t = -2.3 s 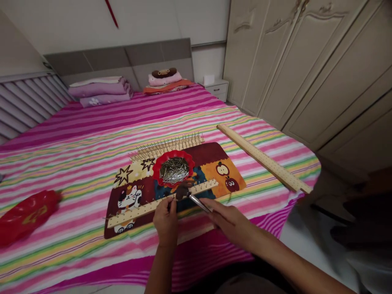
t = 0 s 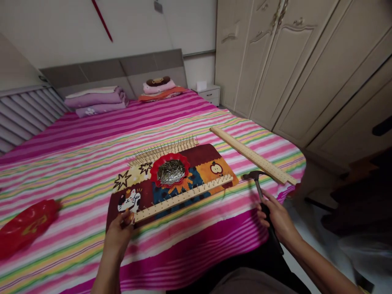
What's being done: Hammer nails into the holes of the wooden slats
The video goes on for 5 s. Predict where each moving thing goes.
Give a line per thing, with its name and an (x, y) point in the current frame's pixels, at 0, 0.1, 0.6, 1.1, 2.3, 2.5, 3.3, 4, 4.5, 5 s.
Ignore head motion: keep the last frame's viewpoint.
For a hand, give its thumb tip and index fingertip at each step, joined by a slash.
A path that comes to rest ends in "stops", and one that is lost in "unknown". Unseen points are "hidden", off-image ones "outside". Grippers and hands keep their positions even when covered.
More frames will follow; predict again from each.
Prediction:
claw hammer with black grip: (263, 201) (259, 195) (249, 194) (250, 192) (250, 194) (250, 194) (251, 194) (207, 203) (229, 199) (235, 199)
metal nail: hidden hidden hidden (170, 178) (183, 194) (185, 195) (187, 194) (186, 197) hidden hidden
left hand: (130, 219)/(130, 212) (127, 217)/(124, 213) (168, 179)/(170, 178) (170, 177)/(171, 178) (185, 194)/(182, 192) (186, 193)/(182, 194) (188, 194)/(188, 195) (188, 196)/(190, 198) (180, 192)/(180, 192) unknown
right hand: (258, 197)/(258, 188) (256, 192)/(256, 184) (248, 189)/(249, 183) (248, 188)/(250, 183) (248, 189)/(250, 185) (249, 189)/(250, 185) (249, 191)/(249, 180) (212, 208)/(199, 192) (234, 206)/(223, 190) (241, 207)/(230, 193)

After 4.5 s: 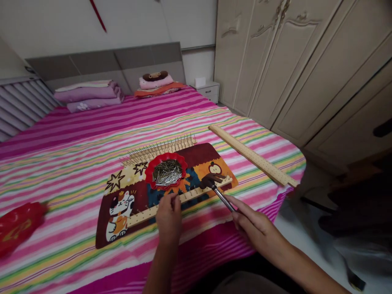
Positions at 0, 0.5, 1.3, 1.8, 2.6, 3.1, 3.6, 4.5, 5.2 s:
claw hammer with black grip: (229, 205) (235, 204) (232, 209) (233, 212) (233, 211) (231, 213) (220, 213) (224, 214) (233, 211)
metal nail: hidden hidden (168, 196) (175, 209) (176, 203) (176, 201) (178, 201) (174, 203) hidden
right hand: (235, 213)/(222, 194) (241, 213)/(230, 197) (237, 217)/(227, 201) (237, 218)/(226, 202) (237, 217)/(226, 201) (235, 220)/(224, 203) (225, 221)/(212, 204) (229, 221)/(217, 203) (239, 219)/(227, 203)

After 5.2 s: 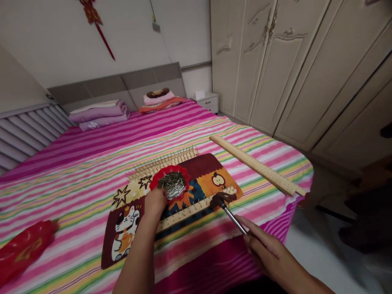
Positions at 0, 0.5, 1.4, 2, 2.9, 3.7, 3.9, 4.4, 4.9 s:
claw hammer with black grip: (239, 225) (237, 229) (250, 247) (241, 229) (204, 228) (206, 230) (199, 232) (227, 220) (231, 221)
metal nail: hidden (163, 192) (166, 225) (174, 217) (180, 217) (180, 218) (178, 219) hidden hidden
left hand: (164, 196)/(166, 197) (163, 198)/(165, 189) (166, 225)/(162, 217) (175, 216)/(172, 216) (180, 219)/(182, 216) (179, 219)/(180, 218) (179, 220)/(180, 218) (163, 206)/(165, 202) (164, 196)/(167, 196)
right hand: (245, 233)/(232, 215) (243, 238)/(231, 219) (257, 261)/(242, 229) (240, 233)/(233, 214) (208, 235)/(196, 215) (212, 237)/(199, 219) (202, 238)/(187, 220) (232, 228)/(222, 210) (235, 229)/(226, 212)

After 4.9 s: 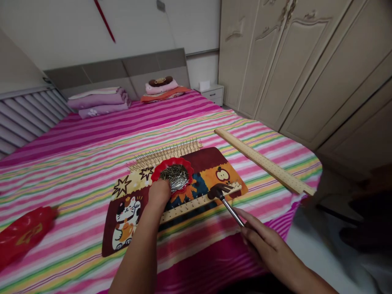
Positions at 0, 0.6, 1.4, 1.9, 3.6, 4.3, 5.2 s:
claw hammer with black grip: (236, 218) (237, 223) (229, 231) (236, 230) hidden (196, 234) (236, 222)
metal nail: hidden (166, 183) (163, 221) (168, 213) (174, 211) (175, 213) hidden
left hand: (166, 189)/(168, 188) (163, 185)/(165, 188) (165, 219)/(161, 219) (165, 216)/(167, 219) (174, 212)/(174, 211) (175, 214)/(178, 217) (166, 189)/(169, 190)
right hand: (241, 226)/(231, 208) (242, 231)/(229, 213) (233, 240)/(222, 219) (239, 238)/(229, 215) unknown

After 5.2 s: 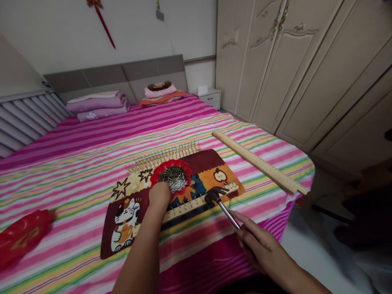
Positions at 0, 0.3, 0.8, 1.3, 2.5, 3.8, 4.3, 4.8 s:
claw hammer with black grip: (233, 220) (233, 223) (226, 227) (224, 229) (229, 224) (230, 228) (228, 230) (228, 232)
metal nail: hidden (164, 189) (165, 217) (166, 217) hidden hidden hidden hidden
metal nail: hidden hidden hidden hidden hidden (158, 187) (147, 216) (156, 224)
left hand: (165, 191)/(168, 192) (163, 191)/(163, 193) (165, 217)/(164, 217) (167, 217)/(166, 217) (160, 195)/(162, 193) (161, 187)/(157, 186) (148, 216)/(144, 210) (157, 225)/(155, 221)
right hand: (239, 227)/(227, 211) (238, 229)/(227, 212) (231, 235)/(221, 217) (226, 237)/(216, 218) (234, 234)/(222, 215) (233, 237)/(221, 217) (232, 239)/(220, 219) (229, 239)/(219, 220)

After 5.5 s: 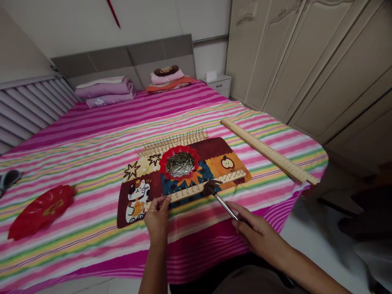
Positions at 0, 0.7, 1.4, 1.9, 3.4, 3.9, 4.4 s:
claw hammer with black grip: (231, 212) (202, 212) (222, 211) (241, 204) (234, 212) stops
left hand: (168, 197)/(167, 199) (170, 201)/(171, 202) (166, 197)/(166, 194) (179, 171)/(180, 172) (162, 206)/(158, 203) (159, 204)/(156, 202) (162, 201)/(163, 201)
right hand: (231, 218)/(222, 201) (207, 218)/(193, 202) (227, 218)/(213, 200) (245, 211)/(233, 196) (236, 219)/(226, 203) (234, 219)/(223, 204) (233, 219)/(222, 204)

